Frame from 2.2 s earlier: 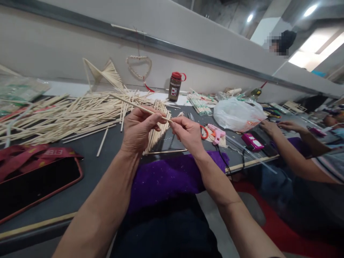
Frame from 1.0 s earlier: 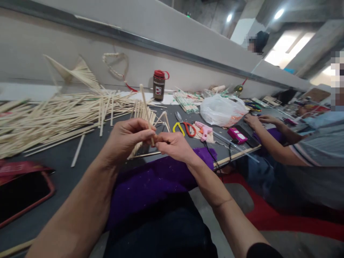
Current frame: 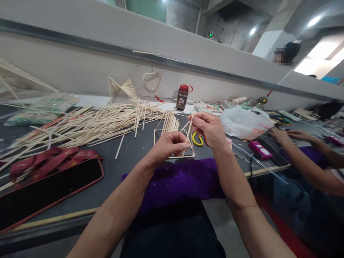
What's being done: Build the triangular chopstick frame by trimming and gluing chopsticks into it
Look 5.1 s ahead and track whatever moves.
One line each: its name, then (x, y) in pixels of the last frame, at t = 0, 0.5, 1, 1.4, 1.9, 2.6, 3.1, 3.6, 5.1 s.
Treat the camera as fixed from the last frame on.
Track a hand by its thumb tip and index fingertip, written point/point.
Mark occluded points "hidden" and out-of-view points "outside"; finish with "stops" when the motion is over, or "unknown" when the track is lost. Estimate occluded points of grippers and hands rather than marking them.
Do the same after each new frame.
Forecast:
single wooden chopstick: (188, 135) (197, 120) (198, 119) (198, 113) (187, 122) (183, 127) (180, 131) (179, 132) (175, 131)
left hand: (192, 145)/(186, 146) (189, 138)/(186, 142) (187, 137)/(180, 146) (164, 121)/(165, 119) (163, 130)/(158, 122) (176, 132)/(175, 135) (176, 134)/(174, 138) (176, 134)/(174, 136) (173, 135)/(172, 137)
right hand: (194, 119)/(191, 119) (207, 103)/(207, 100) (210, 102)/(210, 100) (207, 98)/(209, 97) (188, 108)/(188, 107) (185, 113)/(186, 112) (181, 115)/(183, 115) (180, 119)/(181, 120) (177, 123)/(176, 124)

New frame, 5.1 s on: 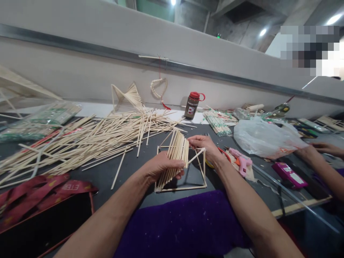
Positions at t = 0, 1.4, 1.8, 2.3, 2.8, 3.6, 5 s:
left hand: (186, 164)/(184, 163) (187, 161)/(184, 161) (187, 156)/(186, 159) (190, 161)/(189, 164) stops

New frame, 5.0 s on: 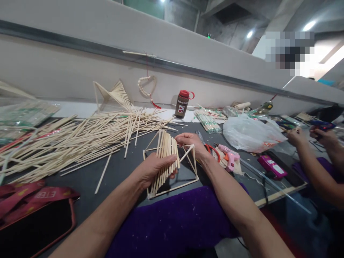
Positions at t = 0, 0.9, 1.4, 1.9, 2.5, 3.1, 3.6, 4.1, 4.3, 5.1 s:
single wooden chopstick: (177, 153) (175, 151) (175, 151) (170, 144) (186, 168) (181, 169) (182, 135) (169, 151) stops
triangular chopstick frame: (168, 161) (167, 162) (167, 161) (164, 155) (162, 150) (158, 152) (163, 154) (166, 155) stops
right hand: (176, 140)/(176, 140) (177, 140)/(175, 140) (176, 140)/(173, 138) (177, 138)/(173, 138) (191, 151)/(186, 152) (196, 161)/(195, 165) (193, 142)/(192, 144) (185, 150)/(182, 150) stops

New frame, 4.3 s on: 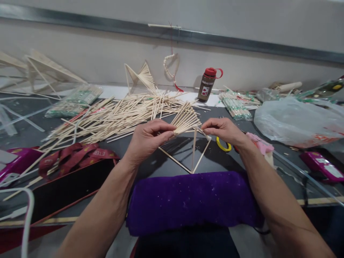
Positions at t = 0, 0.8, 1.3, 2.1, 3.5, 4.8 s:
right hand: (206, 132)/(202, 131) (206, 132)/(202, 130) (209, 126)/(206, 122) (204, 125)/(202, 121) (204, 126)/(202, 125) (205, 127)/(203, 126)

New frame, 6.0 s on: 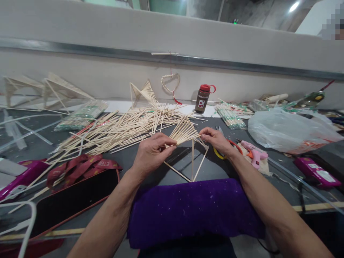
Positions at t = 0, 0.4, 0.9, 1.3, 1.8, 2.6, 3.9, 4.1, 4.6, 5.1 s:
single wooden chopstick: (188, 139) (189, 139) (231, 145) (193, 209) (193, 204) (191, 196) (199, 184) (199, 182) (204, 185) (205, 185)
scissors with yellow and red handles: (224, 146) (224, 146) (224, 146) (224, 146) (224, 146) hidden (243, 211) (237, 210) (234, 210) (236, 203)
left hand: (175, 147)/(177, 145) (176, 147)/(177, 145) (179, 153)/(181, 159) (215, 188)/(212, 188) (219, 191)/(215, 188) (213, 185)/(208, 181) (209, 186)/(208, 185) (210, 189)/(209, 187) (209, 190)/(210, 191) (213, 191)/(211, 189)
right hand: (201, 137)/(200, 137) (203, 136)/(201, 137) (239, 137)/(237, 138) (220, 185)/(213, 187) (224, 184)/(216, 182) unknown

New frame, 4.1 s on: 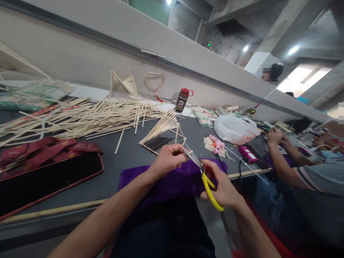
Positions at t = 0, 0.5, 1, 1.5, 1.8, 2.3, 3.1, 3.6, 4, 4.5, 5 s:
scissors with yellow and red handles: (204, 173) (202, 174) (204, 170) (204, 170) (202, 171) (202, 170) (202, 168) (200, 166) stops
left hand: (188, 157)/(188, 157) (188, 159)/(188, 160) (190, 158)/(189, 158) (188, 159)/(190, 162) (188, 157)/(188, 162) (187, 157)/(188, 161) (186, 160)/(185, 170) (186, 157)/(183, 168) (187, 157)/(183, 169) (184, 153)/(186, 158) (185, 153)/(185, 159)
right hand: (201, 195)/(201, 163) (199, 182)/(196, 162) (205, 179)/(197, 160) (196, 179)/(197, 157) (195, 177)/(193, 158) (203, 174)/(193, 158) (196, 176)/(196, 153) (195, 171)/(191, 156) (202, 171)/(193, 157) (194, 173)/(193, 153) (195, 170)/(190, 157)

